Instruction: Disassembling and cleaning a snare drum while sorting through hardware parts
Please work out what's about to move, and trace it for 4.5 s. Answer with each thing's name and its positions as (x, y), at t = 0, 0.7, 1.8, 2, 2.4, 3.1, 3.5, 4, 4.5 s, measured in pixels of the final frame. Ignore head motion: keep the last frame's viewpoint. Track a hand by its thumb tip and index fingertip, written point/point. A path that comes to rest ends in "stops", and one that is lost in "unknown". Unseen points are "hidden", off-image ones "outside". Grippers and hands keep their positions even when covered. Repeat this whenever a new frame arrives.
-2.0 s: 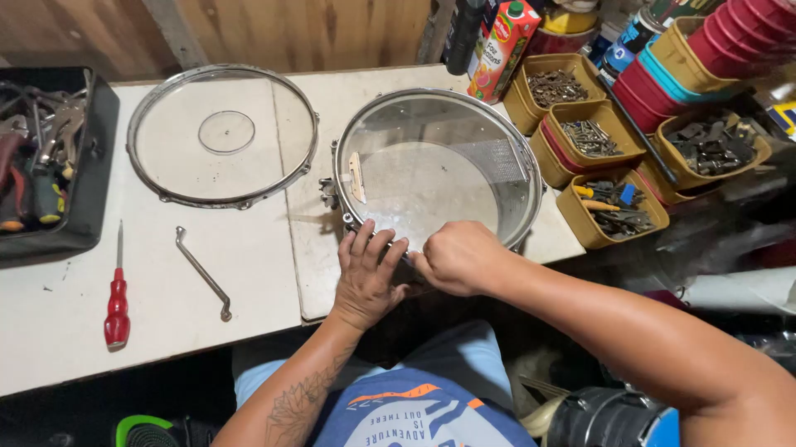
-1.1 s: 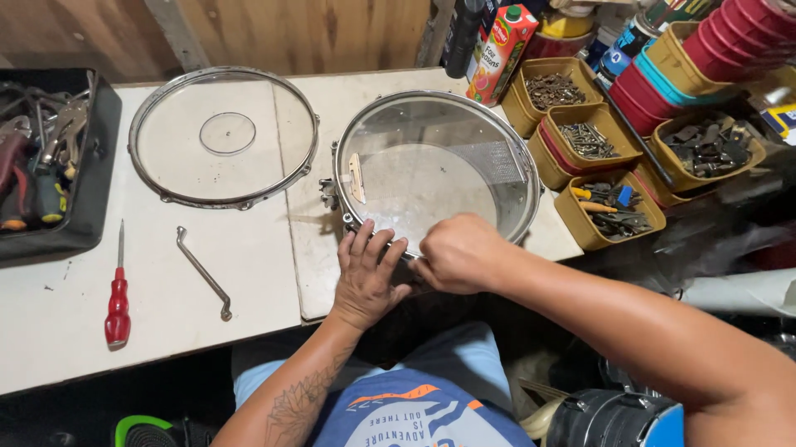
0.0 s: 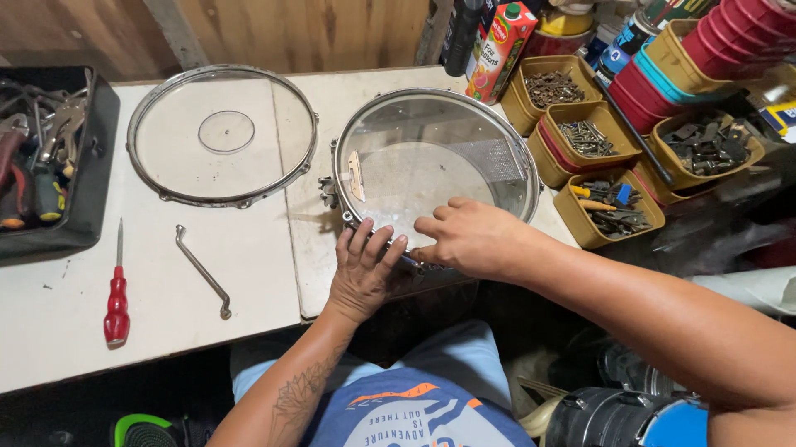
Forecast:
metal snare drum: (435, 181) (436, 183) (438, 181) (438, 184) (440, 186) (447, 180) (447, 177) (456, 180) (493, 181)
T-shaped metal drum key: hidden (417, 261) hidden hidden (483, 208) (479, 320) (481, 322) (483, 325) (486, 328)
left hand: (408, 268)/(406, 237) (405, 280)/(406, 238) (415, 280)/(404, 238) (411, 283)/(405, 237) (420, 283)/(407, 244) (446, 279)/(435, 248) (456, 282)/(448, 248) (405, 246)/(422, 244) (552, 159)/(522, 130)
right hand: (432, 251)/(427, 255) (447, 277)/(426, 256) (410, 261)/(442, 259) (418, 267)/(436, 254) (486, 201)/(482, 202) (487, 314)/(484, 315) (470, 325)/(471, 330) (468, 326)/(468, 330) (486, 330)/(483, 330)

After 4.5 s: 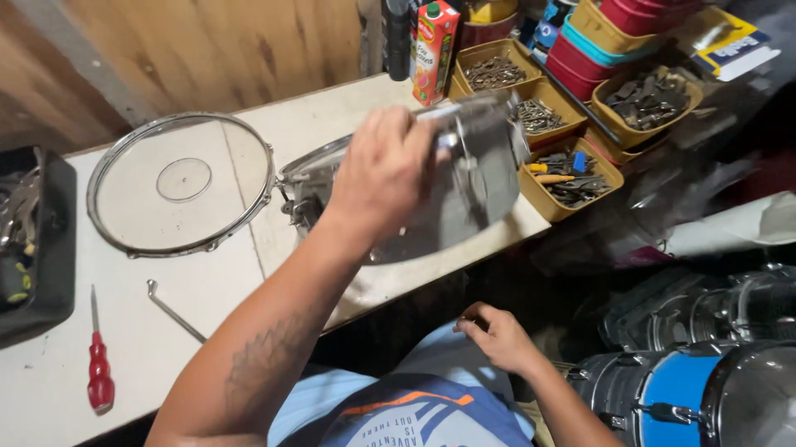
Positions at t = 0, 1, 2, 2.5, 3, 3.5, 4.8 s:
metal snare drum: (408, 184) (412, 183) (386, 187) stops
T-shaped metal drum key: (463, 322) (491, 318) (395, 248) (388, 246) (382, 244) hidden (394, 253)
left hand: (453, 153)/(426, 130) (435, 186)/(431, 168) (416, 286)/(403, 256) (415, 288)/(404, 255) (413, 292)/(400, 257) (414, 290)/(399, 259) (405, 294)/(402, 286)
right hand: (463, 324)/(462, 324) (491, 320)/(489, 318) (427, 265)/(420, 266) (429, 267)/(425, 271) (432, 269)/(423, 275) (431, 291)/(428, 260) (454, 270)/(452, 260)

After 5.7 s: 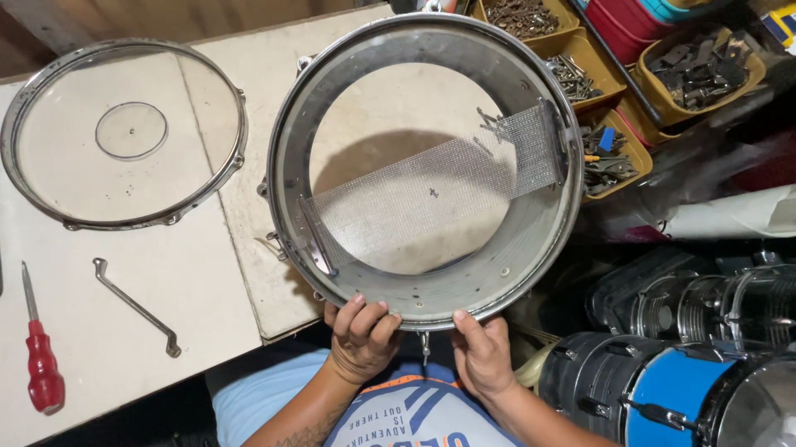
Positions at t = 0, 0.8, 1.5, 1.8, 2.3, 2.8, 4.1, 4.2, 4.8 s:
metal snare drum: (422, 171) (390, 161) (389, 165) stops
left hand: (394, 320)/(395, 320) (419, 287)/(400, 257) (415, 290)/(399, 255) (417, 290)/(398, 255) (415, 289)/(397, 255) (414, 289)/(397, 256) (413, 294)/(397, 255) (415, 292)/(398, 254) (405, 288)/(396, 256)
right hand: (457, 311)/(457, 284) (458, 239)/(460, 246) (425, 291)/(438, 268) (417, 266)/(455, 264) (444, 287)/(429, 264) (435, 296)/(445, 266) (411, 259)/(450, 268) (417, 247)/(460, 259) (448, 292)/(427, 263)

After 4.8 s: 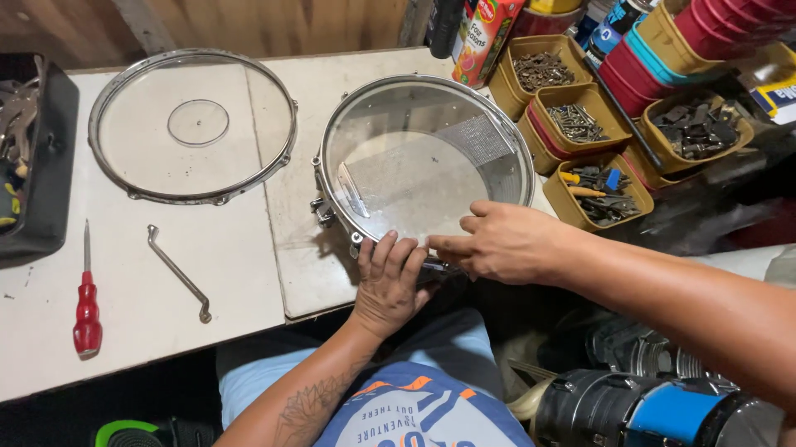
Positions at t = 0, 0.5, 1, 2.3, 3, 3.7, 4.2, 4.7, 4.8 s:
metal snare drum: (427, 175) (428, 173) (430, 175) (437, 175) (462, 193) (485, 181) (484, 201) (479, 187) (478, 179)
left hand: (427, 281)/(424, 248) (438, 285)/(424, 248) (445, 296)/(423, 257) (363, 267)/(356, 246) (506, 233)/(492, 218) (541, 242)/(533, 199) (539, 306)/(551, 285) (494, 297)/(495, 264) (461, 278)/(446, 242)
right hand: (469, 282)/(452, 255) (441, 267)/(465, 261) (498, 238)/(488, 234) (441, 307)/(438, 307) (464, 314)/(453, 297) (567, 235)/(558, 264) (619, 260)/(559, 246) (573, 252)/(569, 218) (554, 223)/(558, 187)

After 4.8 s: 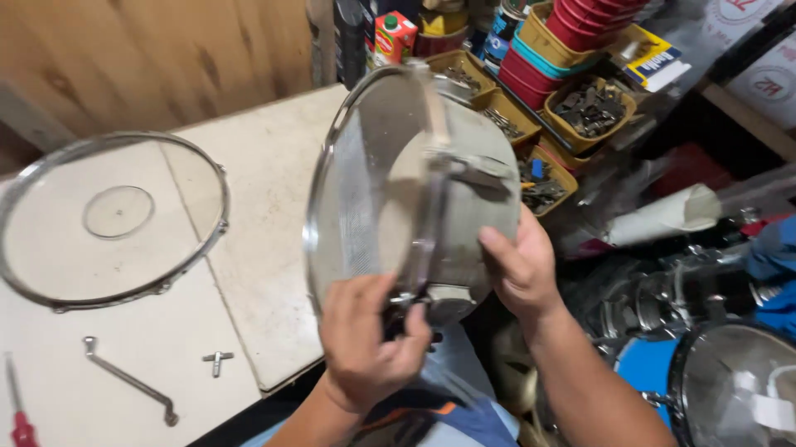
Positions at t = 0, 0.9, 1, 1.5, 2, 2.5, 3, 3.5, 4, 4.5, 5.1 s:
metal snare drum: (410, 205) (336, 234) (348, 236) (355, 232) (327, 220) (321, 222) (332, 215) (345, 221) (355, 238) (341, 233) (351, 232)
left hand: (416, 306)/(392, 276) (348, 360)/(339, 354) (365, 362)/(354, 364) (373, 363)/(372, 350) (322, 390)/(316, 377) (298, 306)/(241, 302) (298, 277)/(245, 257) (279, 273)/(259, 244) (257, 267)/(257, 219) (235, 213)/(197, 199) (159, 289)/(146, 277)
right hand: (487, 230)/(483, 194) (296, 315)/(292, 288) (308, 320)/(306, 300) (319, 318)/(309, 304) (350, 306)/(327, 302) (364, 357)/(351, 321) (449, 352)/(444, 331) (457, 312)/(452, 296) (451, 325)/(446, 313) (457, 338)/(451, 327) (460, 343)/(456, 333)

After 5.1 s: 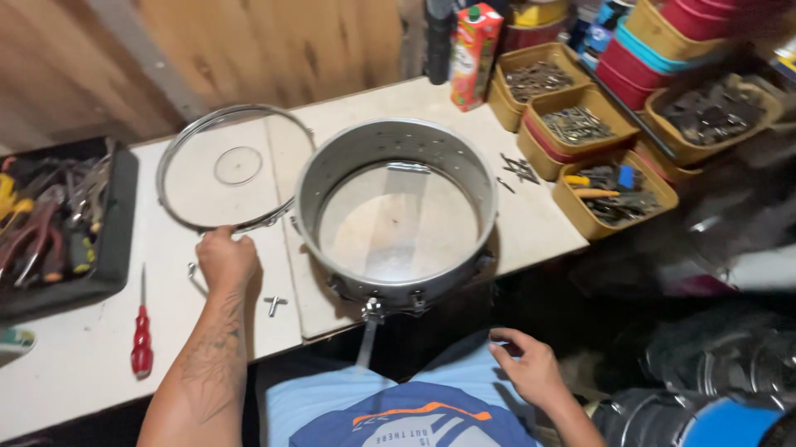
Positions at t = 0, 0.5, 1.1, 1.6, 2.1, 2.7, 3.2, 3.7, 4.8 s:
clear drumhead with chrome hoop: (238, 166) (238, 166) (230, 164) (233, 161) (238, 160) (245, 154) (248, 145) (240, 108) (393, 191)
left hand: (241, 239)/(235, 228) (253, 220)/(234, 207) (188, 218)/(175, 224) (186, 215)/(160, 221) (188, 211)/(190, 216) (191, 199)/(192, 210) (188, 184)/(179, 191) (190, 152)/(177, 154) (292, 205)/(290, 204)
right hand: (492, 347)/(492, 336) (487, 348)/(486, 335) (512, 343)/(514, 328) (514, 345)/(514, 332) (524, 348)/(525, 334) (526, 349)/(529, 335) (526, 346)/(527, 330) (507, 327)/(507, 313) (489, 217)/(500, 212)

